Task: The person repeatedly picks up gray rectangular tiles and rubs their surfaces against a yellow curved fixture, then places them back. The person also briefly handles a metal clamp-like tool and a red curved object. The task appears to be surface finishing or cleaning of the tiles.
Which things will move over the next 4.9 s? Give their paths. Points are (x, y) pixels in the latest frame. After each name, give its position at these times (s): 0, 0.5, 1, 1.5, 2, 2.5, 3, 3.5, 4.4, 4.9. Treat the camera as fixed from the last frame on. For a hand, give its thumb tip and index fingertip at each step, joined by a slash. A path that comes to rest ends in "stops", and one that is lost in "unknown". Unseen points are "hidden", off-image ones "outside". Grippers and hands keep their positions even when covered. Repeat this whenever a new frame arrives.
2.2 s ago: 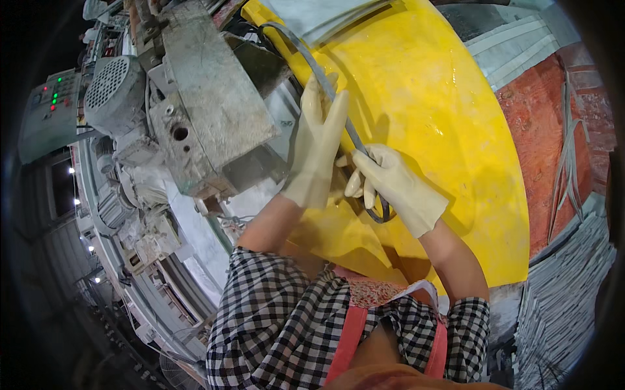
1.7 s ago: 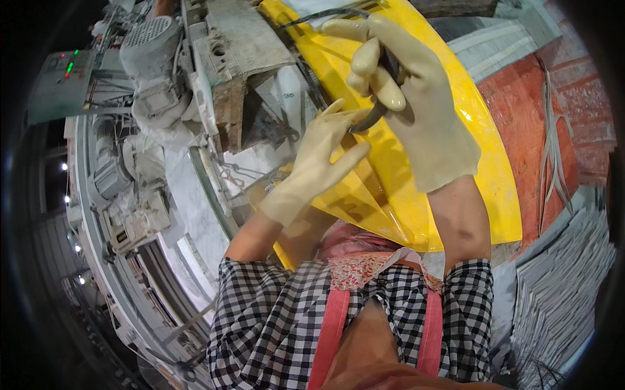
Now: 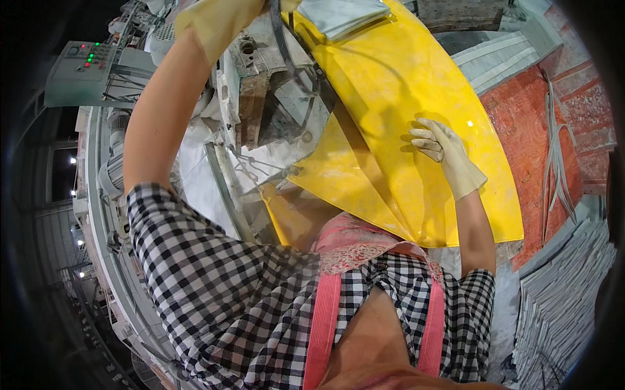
dark rubber strap: (283, 44) (286, 33) (296, 40) (300, 9) (278, 7) (269, 33) (280, 34) (297, 48) (280, 69) (271, 72)
left hand: outside outside outside outside outside (199, 6)/(197, 7) (205, 15)/(202, 11) (219, 21)/(216, 18) (210, 24)/(207, 19) (199, 30)/(197, 23)
right hand: (432, 121)/(420, 122) (437, 128)/(425, 129) (335, 111)/(338, 81) (320, 37)/(323, 38) (305, 29)/(311, 33) (320, 43)/(322, 42) (314, 48)/(319, 51) (336, 69)/(334, 75) (321, 87)/(340, 99) (328, 115)/(326, 87)

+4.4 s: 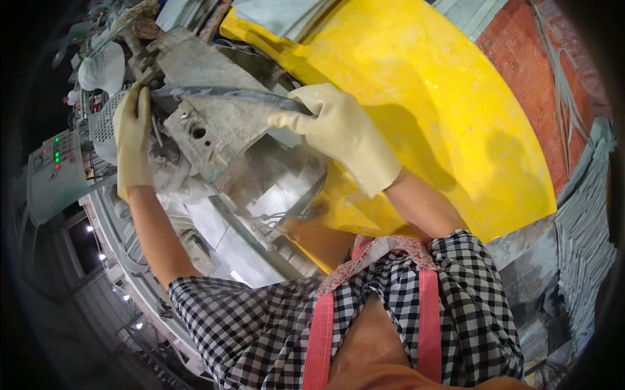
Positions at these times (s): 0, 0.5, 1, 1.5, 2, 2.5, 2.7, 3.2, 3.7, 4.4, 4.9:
dark rubber strap: (234, 94) (228, 97) (225, 67) (240, 40) (233, 35) (220, 51) (194, 52) (186, 64) (184, 93) hidden hidden
left hand: (145, 88)/(140, 82) (139, 96)/(134, 89) (140, 82)/(136, 73) (150, 66)/(152, 50) (150, 65)/(151, 46) (118, 93)/(121, 85) (110, 99)/(114, 91) (112, 105)/(112, 83) (86, 138)/(83, 121) (234, 109)/(231, 94) (271, 197)/(266, 188)
right hand: (273, 117)/(300, 116) (296, 131)/(284, 100) (305, 96)/(288, 72) (282, 99)/(281, 86) (274, 72)/(274, 68) (300, 83)/(290, 69) (323, 91)/(313, 86) (387, 141)/(370, 128) (408, 178)/(396, 164) (391, 169)/(378, 157) (421, 147)/(410, 135)

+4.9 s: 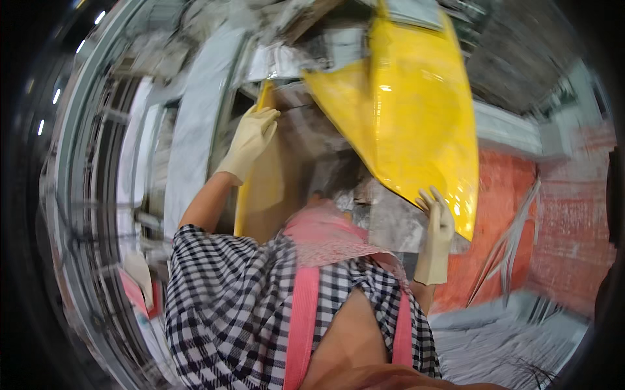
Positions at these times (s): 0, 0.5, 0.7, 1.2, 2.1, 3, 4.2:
gray marble tile: hidden (210, 257) (220, 259) (244, 263) (499, 135) (498, 144) hidden
gray marble tile: hidden hidden hidden hidden (308, 221) (248, 200) (523, 156)
left hand: (271, 124)/(275, 114) (188, 257)/(173, 254) (206, 266)/(189, 255) (221, 273)/(214, 267) (479, 116)/(463, 119) (225, 183)/(207, 189) (498, 115)/(486, 127)
right hand: (436, 200)/(431, 187) (344, 150)/(337, 149) (308, 159)/(302, 161) (359, 166)/(348, 171) (527, 163)/(531, 149) (511, 167)/(520, 152) (515, 151)/(524, 138)

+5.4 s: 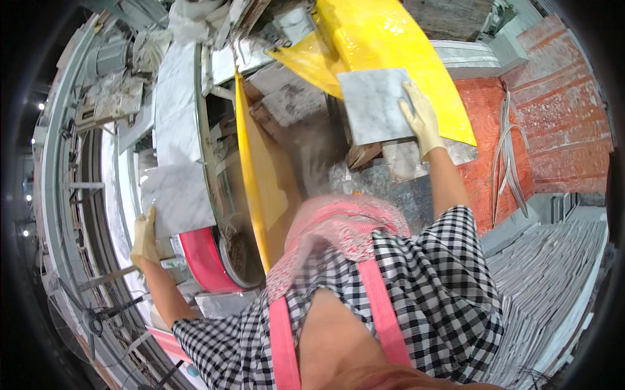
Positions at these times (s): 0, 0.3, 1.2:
gray marble tile: (179, 199) (167, 185) (377, 103)
left hand: (151, 206)/(153, 215) (133, 198)/(143, 199) (289, 82)/(281, 99)

